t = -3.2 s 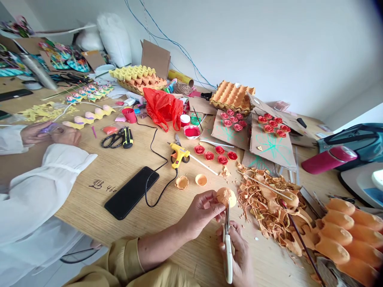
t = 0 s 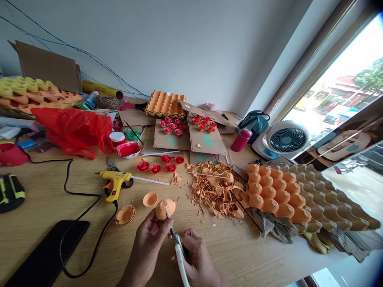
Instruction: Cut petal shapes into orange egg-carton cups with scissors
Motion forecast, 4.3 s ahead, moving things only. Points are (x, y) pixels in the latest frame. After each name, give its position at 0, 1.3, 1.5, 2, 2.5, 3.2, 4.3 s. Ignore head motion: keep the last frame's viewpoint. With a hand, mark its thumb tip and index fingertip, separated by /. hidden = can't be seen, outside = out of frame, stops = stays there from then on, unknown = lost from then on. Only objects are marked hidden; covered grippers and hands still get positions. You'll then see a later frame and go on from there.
orange egg-carton cup: (165, 209) (177, 225) (176, 226) (179, 219) (179, 219) (177, 211) (168, 202)
white-handled scissors: (178, 247) (197, 201) (196, 205) (200, 207) (199, 209) (207, 209) (187, 241)
left hand: (174, 218)/(169, 217) (175, 217)/(177, 225) (173, 215)/(173, 226) (176, 222)/(177, 222) (173, 218)/(178, 220) (174, 219)/(175, 214) (163, 208)/(162, 207)
right hand: (169, 256)/(186, 261) (187, 214)/(187, 205) (185, 218)/(184, 209) (188, 219)/(190, 209) (186, 221)/(189, 211) (191, 219)/(194, 211) (179, 252)/(187, 253)

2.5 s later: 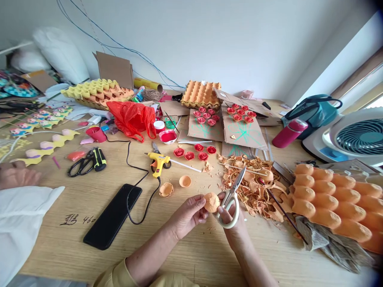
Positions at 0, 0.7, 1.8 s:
orange egg-carton cup: (211, 203) (209, 195) (202, 185)
white-handled scissors: (231, 199) (240, 200) (217, 225)
left hand: (207, 200)/(210, 204) (207, 201)/(207, 198) (198, 189)/(196, 189)
right hand: (218, 206)/(220, 198) (223, 206)/(226, 199) (209, 231)/(216, 235)

